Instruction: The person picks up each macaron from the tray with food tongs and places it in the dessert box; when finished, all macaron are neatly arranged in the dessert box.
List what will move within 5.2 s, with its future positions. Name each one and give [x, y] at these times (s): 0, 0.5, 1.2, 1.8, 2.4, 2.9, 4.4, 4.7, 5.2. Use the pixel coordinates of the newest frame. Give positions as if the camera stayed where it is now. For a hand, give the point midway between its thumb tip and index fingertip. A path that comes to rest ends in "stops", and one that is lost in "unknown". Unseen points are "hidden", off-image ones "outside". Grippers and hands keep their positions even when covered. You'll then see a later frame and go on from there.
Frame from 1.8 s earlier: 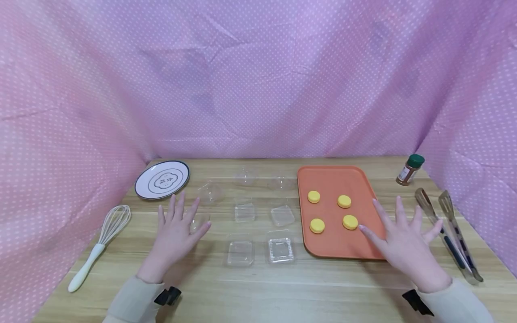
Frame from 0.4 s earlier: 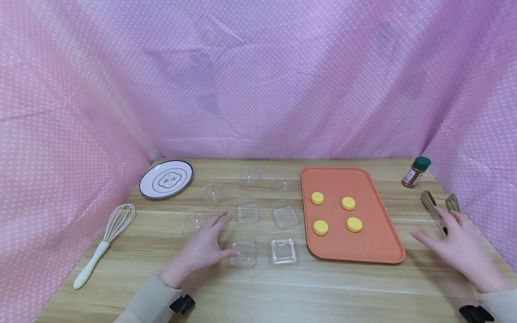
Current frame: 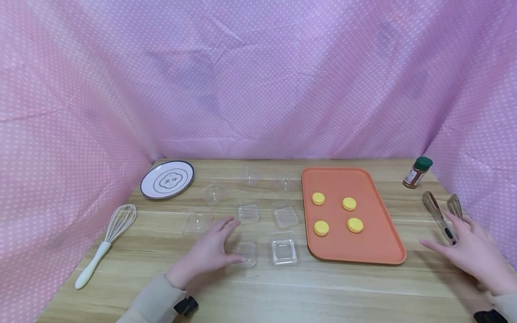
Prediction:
metal food tongs: [449, 222] [449, 222] [457, 236] [450, 237] [434, 227] [420, 223] [403, 233] [404, 235] [404, 238]
right hand: [437, 224] [440, 231] [443, 235] [439, 231] [430, 227] [420, 224] [399, 232] [400, 234] [400, 239]

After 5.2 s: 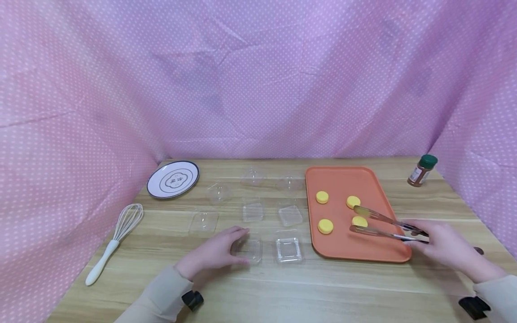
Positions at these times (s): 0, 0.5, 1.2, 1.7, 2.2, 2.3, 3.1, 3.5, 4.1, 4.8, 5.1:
metal food tongs: [404, 232] [405, 234] [406, 232] [406, 232] [404, 230] [403, 228] [380, 227] [360, 226] [333, 232] [306, 240] [300, 242]
yellow macaron: [359, 223] [359, 223] [359, 223] [358, 223] [356, 220] [355, 220] [331, 219] [312, 222] [287, 233] [265, 247] [259, 250]
right hand: [404, 237] [405, 239] [406, 237] [406, 237] [404, 233] [403, 232] [379, 230] [358, 232] [329, 237] [305, 245] [300, 246]

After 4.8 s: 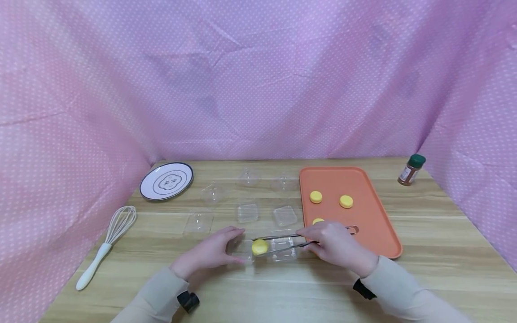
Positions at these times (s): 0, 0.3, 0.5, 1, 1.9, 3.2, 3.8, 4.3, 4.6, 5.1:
metal food tongs: [301, 239] [294, 241] [292, 242] [288, 240] [284, 240] [304, 234] [326, 230] [341, 229] [350, 229] [362, 231]
yellow macaron: [260, 247] [254, 250] [251, 250] [247, 247] stops
left hand: [242, 248] [243, 248] [243, 248] [242, 249] [242, 249] [243, 250] [243, 249] [248, 243] [256, 239] [265, 237]
right hand: [300, 243] [294, 245] [290, 246] [286, 244] [282, 247] [298, 237] [322, 235] [337, 234] [346, 234] [358, 234]

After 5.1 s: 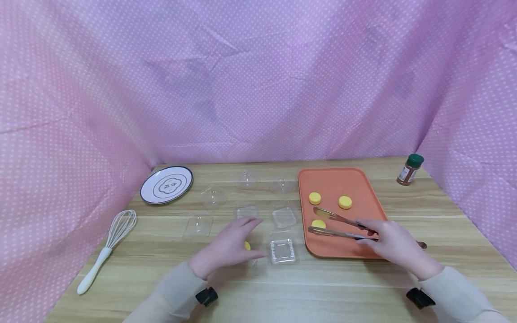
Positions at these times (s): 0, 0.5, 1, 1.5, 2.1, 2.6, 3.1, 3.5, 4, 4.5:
yellow macaron: [318, 226] [318, 226] [318, 226] [318, 226] [316, 227] [315, 227] [315, 224] [313, 222] [309, 224] [302, 230]
left hand: [262, 238] [275, 241] [283, 248] stops
right hand: [356, 234] [359, 238] [358, 241] [356, 242] [354, 238] [355, 237] [357, 235] [355, 233] [352, 233] [346, 239]

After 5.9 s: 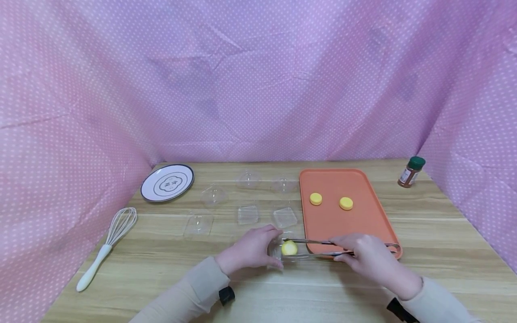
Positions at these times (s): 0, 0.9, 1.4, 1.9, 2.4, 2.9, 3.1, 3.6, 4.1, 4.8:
metal food tongs: [336, 249] [335, 247] [335, 248] [336, 248] [337, 249] [337, 249] [337, 249] [337, 248] [341, 246] [352, 237]
left hand: [282, 252] [282, 252] [281, 252] [281, 252] [278, 248] [262, 226] [254, 219] [245, 212] stops
right hand: [332, 253] [330, 252] [332, 253] [330, 253] [332, 254] [333, 255] [333, 255] [333, 253] [336, 250] [345, 241]

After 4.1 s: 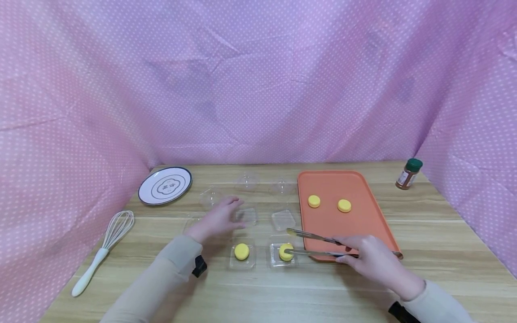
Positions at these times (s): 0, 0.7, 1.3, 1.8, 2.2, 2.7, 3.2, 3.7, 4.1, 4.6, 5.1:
metal food tongs: [339, 249] [350, 239] [356, 234] [362, 224] [370, 217] [378, 214] [383, 216] stops
right hand: [334, 253] [344, 243] [350, 237] [358, 227] [367, 220] [376, 217] [380, 219] [380, 222] stops

